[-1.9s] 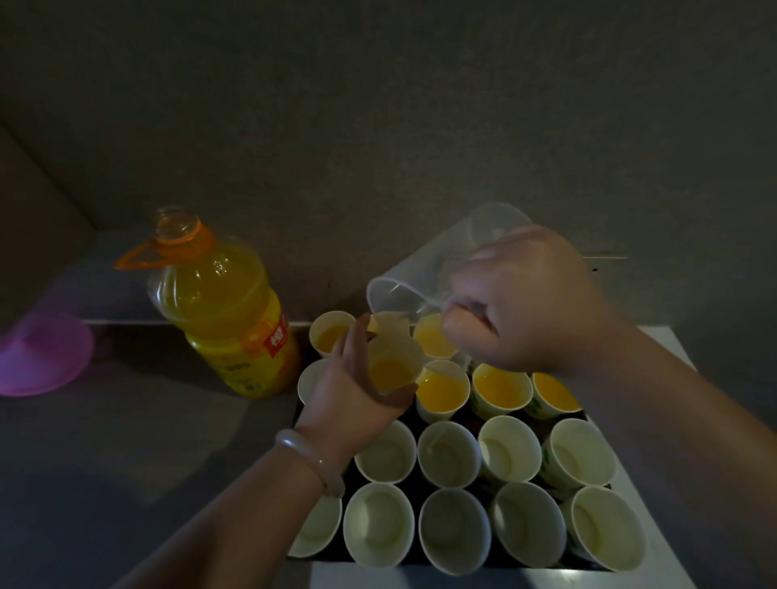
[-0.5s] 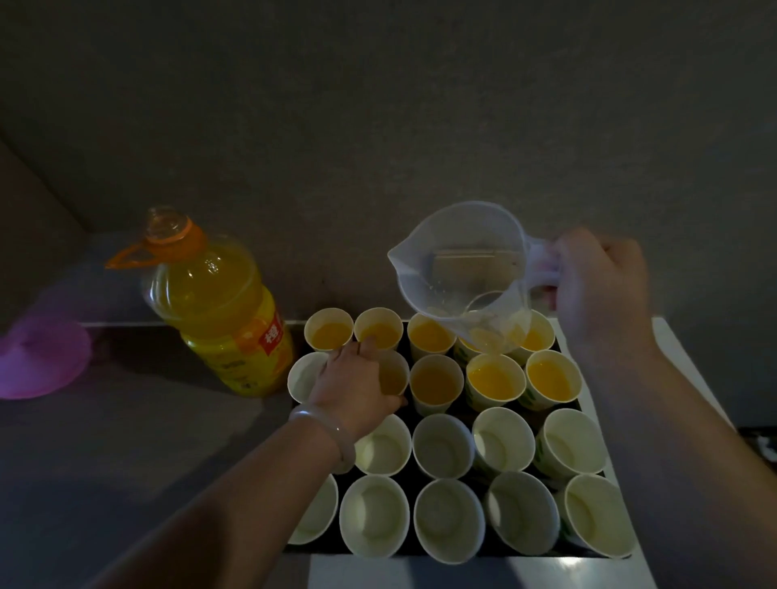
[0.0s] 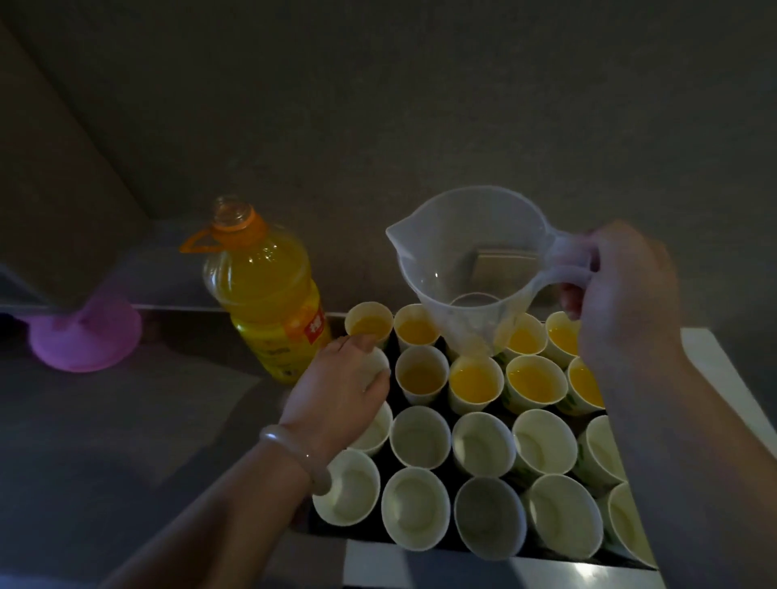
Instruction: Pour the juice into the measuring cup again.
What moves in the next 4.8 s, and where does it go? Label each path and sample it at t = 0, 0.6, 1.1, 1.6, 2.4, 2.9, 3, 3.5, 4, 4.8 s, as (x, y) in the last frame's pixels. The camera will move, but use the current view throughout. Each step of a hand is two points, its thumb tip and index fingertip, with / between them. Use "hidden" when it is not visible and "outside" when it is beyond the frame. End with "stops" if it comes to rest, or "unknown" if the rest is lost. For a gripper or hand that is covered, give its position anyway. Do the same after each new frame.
clear plastic measuring cup: (476, 265) (211, 345) (132, 401) (151, 415) (106, 404) (96, 399) (91, 399) (16, 381) stops
large orange juice bottle: (270, 298) (270, 298) (270, 298) (270, 298) (270, 298) (270, 298) (270, 298) (270, 298) (265, 295) (287, 284)
left hand: (390, 360)/(381, 322) (210, 370)/(228, 356) (161, 407)/(173, 417) (188, 414)/(202, 408) (155, 415)/(165, 406) (142, 417)/(156, 411) (138, 416)/(154, 411) (68, 401)/(80, 375) (187, 339)/(157, 261) (231, 290)/(204, 229)
right hand: (576, 240)/(550, 263) (378, 290)/(351, 345) (288, 366)/(259, 403) (278, 400)/(255, 424) (215, 430)/(197, 445) (179, 438)/(186, 454) (174, 440)/(177, 460) (176, 295)/(213, 261) (204, 244)/(223, 248) (218, 182)/(232, 190)

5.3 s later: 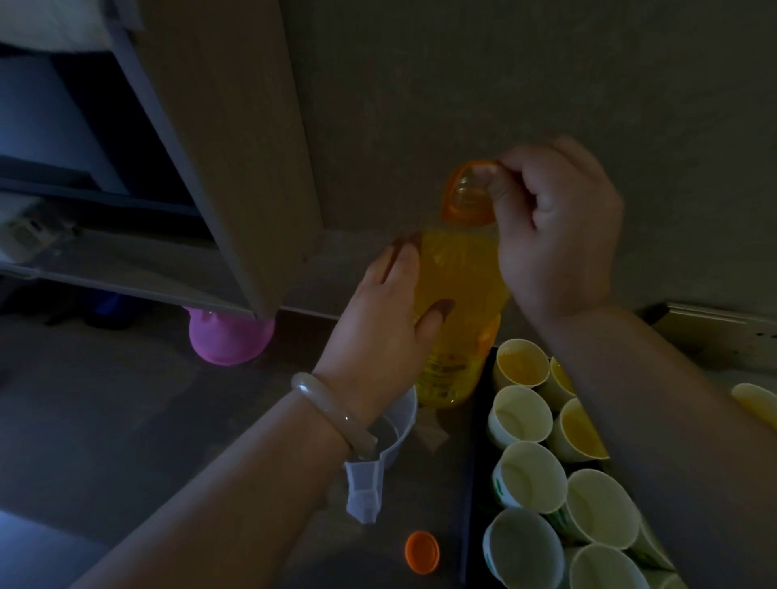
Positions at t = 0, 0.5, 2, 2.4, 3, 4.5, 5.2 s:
large orange juice bottle: (461, 298) hidden hidden hidden hidden (347, 521) (364, 504)

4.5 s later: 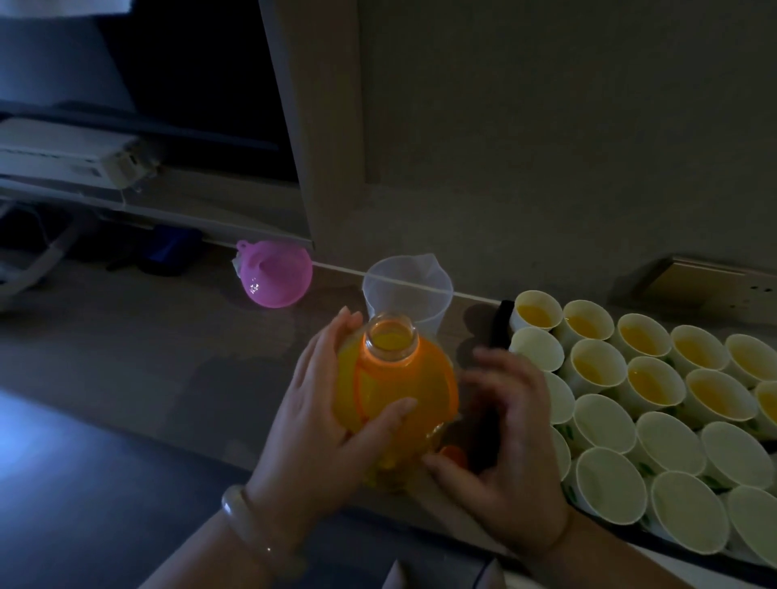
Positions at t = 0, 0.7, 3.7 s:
large orange juice bottle: (397, 395) (411, 383) (401, 384)
left hand: (410, 408)/(354, 306) (387, 347)/(376, 303) (374, 299)/(385, 309)
right hand: (422, 448)/(456, 364) (397, 439)/(428, 319) (412, 339)/(397, 332)

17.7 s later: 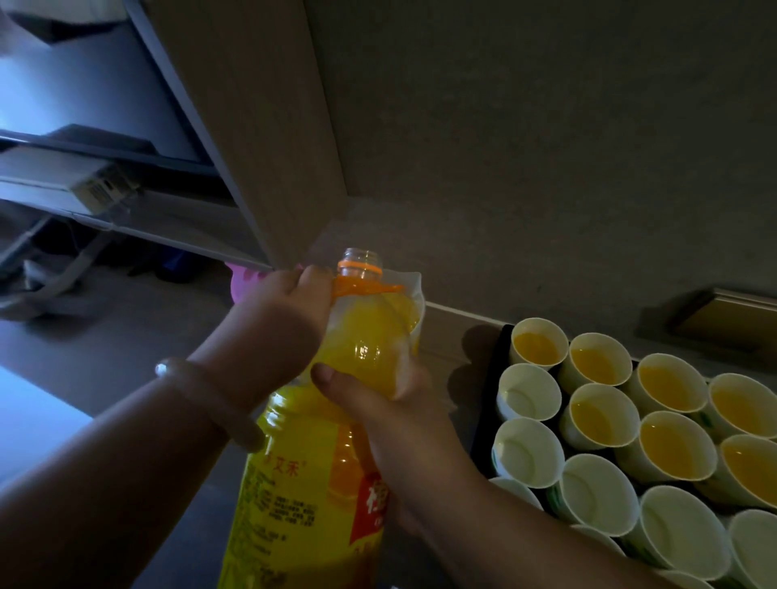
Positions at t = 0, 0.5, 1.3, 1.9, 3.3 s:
clear plastic measuring cup: (404, 304) (404, 304) (404, 304) (370, 327) (327, 373)
large orange juice bottle: (330, 431) (360, 419) (411, 395) (469, 360) (456, 292)
right hand: (308, 380)/(353, 333) (322, 443)/(390, 310) (394, 437)/(460, 301) (463, 389)/(528, 275) (431, 275)/(508, 228)

